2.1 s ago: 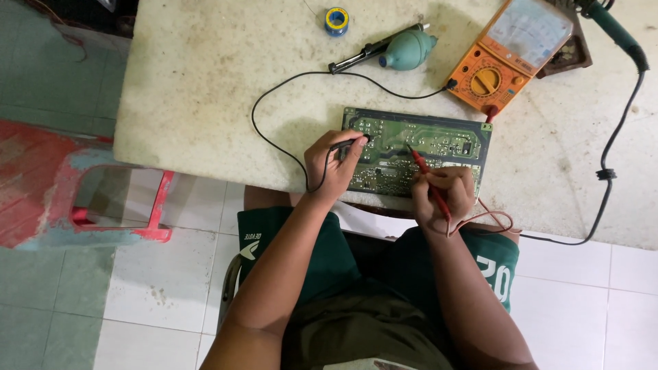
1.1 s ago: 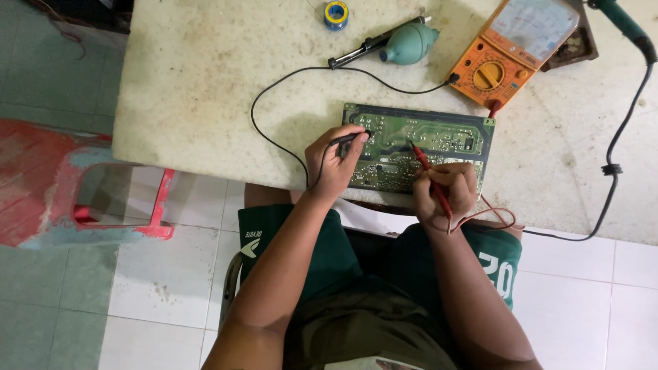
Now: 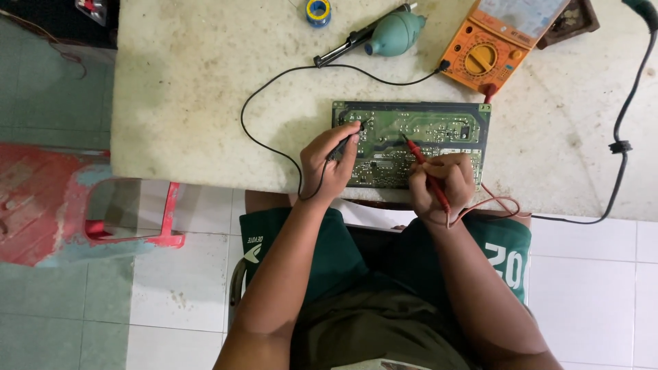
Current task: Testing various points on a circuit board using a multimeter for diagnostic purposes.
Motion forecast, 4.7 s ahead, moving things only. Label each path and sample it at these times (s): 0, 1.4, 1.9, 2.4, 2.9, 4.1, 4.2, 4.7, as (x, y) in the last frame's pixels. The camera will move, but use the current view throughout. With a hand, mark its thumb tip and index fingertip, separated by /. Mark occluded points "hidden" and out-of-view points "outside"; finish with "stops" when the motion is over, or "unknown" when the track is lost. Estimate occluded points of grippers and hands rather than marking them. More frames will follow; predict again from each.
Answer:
left hand: (356, 135)/(360, 128) (357, 135)/(361, 127) (357, 135)/(361, 129) (356, 134)/(361, 128) (360, 134)/(362, 126) (360, 134)/(363, 127) (360, 135)/(363, 128) (342, 132)/(346, 125)
right hand: (425, 163)/(426, 167) (439, 169)/(438, 178) (439, 169)/(438, 173) (438, 168)/(438, 173) (439, 169)/(437, 174) (429, 166)/(429, 171) stops

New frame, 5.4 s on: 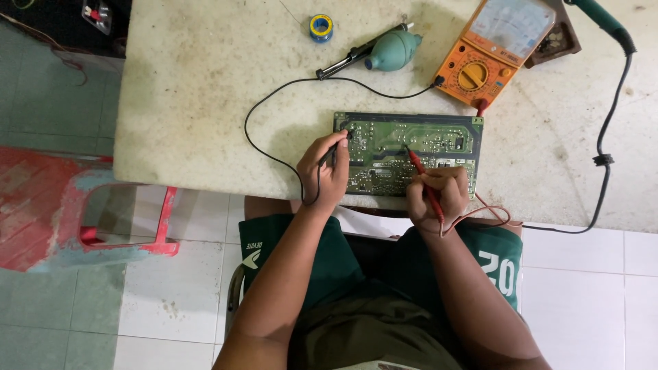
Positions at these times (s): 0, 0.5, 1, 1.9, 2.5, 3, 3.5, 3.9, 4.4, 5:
red multimeter probe: (427, 184) (426, 184) (400, 175) (397, 173) (396, 173) (396, 172) (395, 173) (396, 173) (395, 174) (397, 181)
right hand: (424, 176)/(423, 180) (424, 175)/(424, 181) (393, 173)/(396, 177) (392, 172)/(392, 175) (390, 172)/(391, 174) (389, 173)/(391, 175) (389, 173)/(391, 175) (390, 173)/(391, 175) (391, 174)/(391, 176) (391, 177)/(391, 183)

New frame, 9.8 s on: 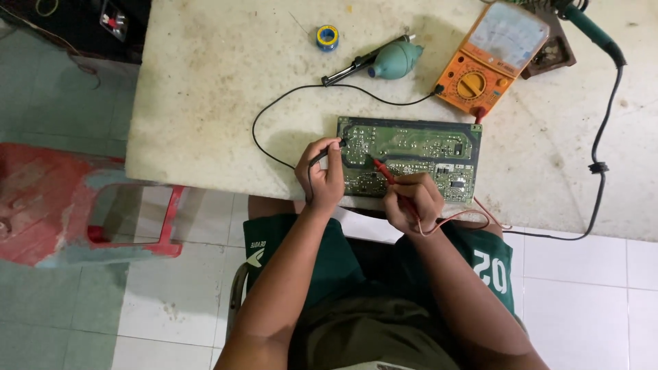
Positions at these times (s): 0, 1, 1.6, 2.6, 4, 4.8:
red multimeter probe: (397, 187) (395, 186) (391, 162) stops
right hand: (392, 184)/(394, 190) (393, 184)/(393, 190) (388, 160)/(387, 166) (388, 162)/(387, 168) (387, 162)/(387, 168) (389, 167)/(387, 173)

